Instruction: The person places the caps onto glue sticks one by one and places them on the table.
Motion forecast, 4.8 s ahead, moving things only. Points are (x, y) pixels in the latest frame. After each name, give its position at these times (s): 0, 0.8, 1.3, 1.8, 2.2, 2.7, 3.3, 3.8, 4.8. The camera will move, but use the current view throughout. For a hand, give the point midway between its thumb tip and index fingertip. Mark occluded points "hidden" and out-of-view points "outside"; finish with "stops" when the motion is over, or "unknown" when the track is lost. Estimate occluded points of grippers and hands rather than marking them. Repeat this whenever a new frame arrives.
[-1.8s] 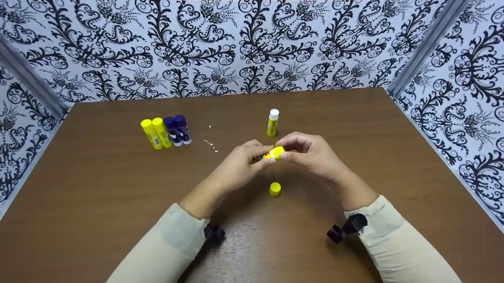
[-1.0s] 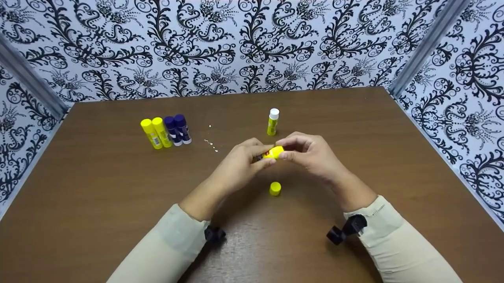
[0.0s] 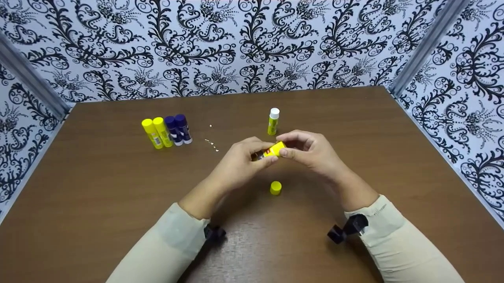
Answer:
yellow glue stick with red logo: (265, 154) (260, 141) (257, 138) (257, 136) (255, 136) (245, 136) (229, 134) (213, 129) (172, 117)
yellow glue stick cap: (278, 148) (270, 133) (268, 129) (266, 128) (263, 127) (250, 126) (231, 124) (212, 115) (166, 101)
yellow glue stick cap: (276, 188) (276, 188) (276, 188) (276, 188) (275, 187) (276, 188) (275, 188) (274, 179) (279, 161)
left hand: (280, 156) (271, 140) (268, 136) (268, 135) (265, 135) (252, 135) (234, 133) (215, 125) (172, 108)
right hand: (279, 148) (277, 155) (275, 165) (274, 181) (273, 190) (273, 193) (273, 192) (271, 179) (279, 159)

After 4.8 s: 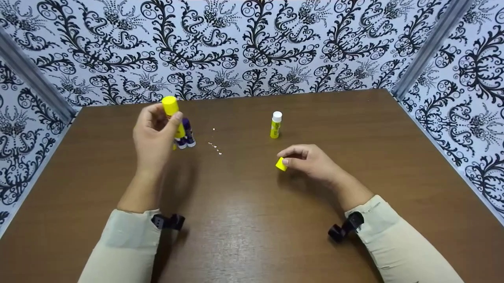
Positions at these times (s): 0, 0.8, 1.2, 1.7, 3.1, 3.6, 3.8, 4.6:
yellow glue stick with red logo: (176, 120) (146, 121) (139, 124) (139, 132) (148, 143) (148, 142) (148, 142) hidden
yellow glue stick cap: (170, 105) (140, 107) (131, 110) (131, 119) (142, 132) (142, 131) (141, 131) hidden
yellow glue stick cap: (282, 164) (283, 161) (284, 161) (284, 161) (285, 161) (286, 160) (286, 159) (290, 152)
left hand: (176, 112) (146, 114) (137, 117) (137, 125) (146, 137) (145, 133) (143, 131) (163, 111)
right hand: (282, 162) (284, 159) (285, 159) (285, 160) (285, 159) (287, 157) (287, 157) (291, 150)

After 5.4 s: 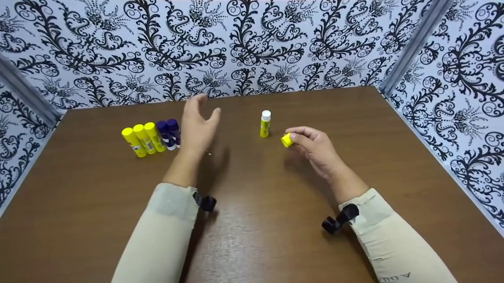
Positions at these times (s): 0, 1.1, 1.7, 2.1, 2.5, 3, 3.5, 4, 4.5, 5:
yellow glue stick: (265, 125) (265, 125) (266, 125) (267, 125) (265, 124) (256, 124) (248, 127) (246, 133) (254, 138) (260, 145)
yellow glue stick cap: (287, 140) (289, 138) (288, 140) (290, 139) (289, 139) (287, 137) (284, 131) (284, 125) (286, 125) (282, 127)
left hand: (214, 103) (264, 118) (268, 123) (270, 124) (268, 122) (260, 121) (252, 124) (252, 128) (261, 133) (268, 144)
right hand: (288, 136) (291, 134) (291, 135) (291, 135) (291, 135) (289, 133) (286, 127) (287, 122) (290, 123) (287, 126)

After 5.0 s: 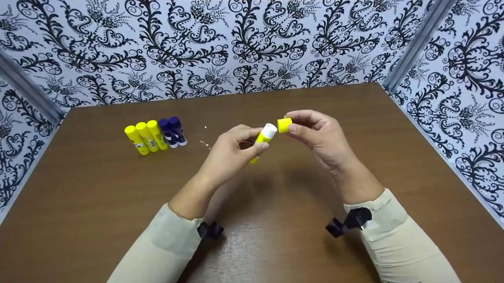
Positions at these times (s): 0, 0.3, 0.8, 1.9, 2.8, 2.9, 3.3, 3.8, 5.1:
yellow glue stick: (262, 143) (264, 145) (265, 147) (263, 152) (262, 152) (262, 152) (255, 147) (227, 141) (158, 139)
yellow glue stick cap: (284, 125) (283, 125) (281, 130) (273, 140) (274, 140) (273, 140) (265, 136) (233, 130) (154, 127)
left hand: (270, 141) (273, 145) (273, 148) (274, 151) (275, 150) (274, 149) (265, 146) (234, 141) (161, 137)
right hand: (289, 124) (288, 125) (284, 128) (277, 138) (277, 137) (276, 136) (270, 133) (254, 138) (227, 149)

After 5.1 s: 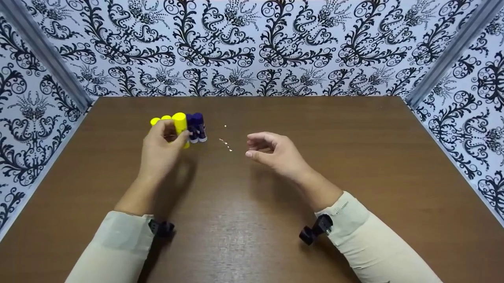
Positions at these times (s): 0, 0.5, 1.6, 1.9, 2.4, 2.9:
yellow glue stick: (183, 133) (162, 135) (152, 137) stops
yellow glue stick cap: (180, 120) (156, 123) (146, 126) stops
left hand: (185, 131) (162, 131) (150, 134) (151, 134) (148, 130) (152, 119)
right hand: (248, 148) (243, 152) (237, 156) (237, 157) (242, 158) (258, 152)

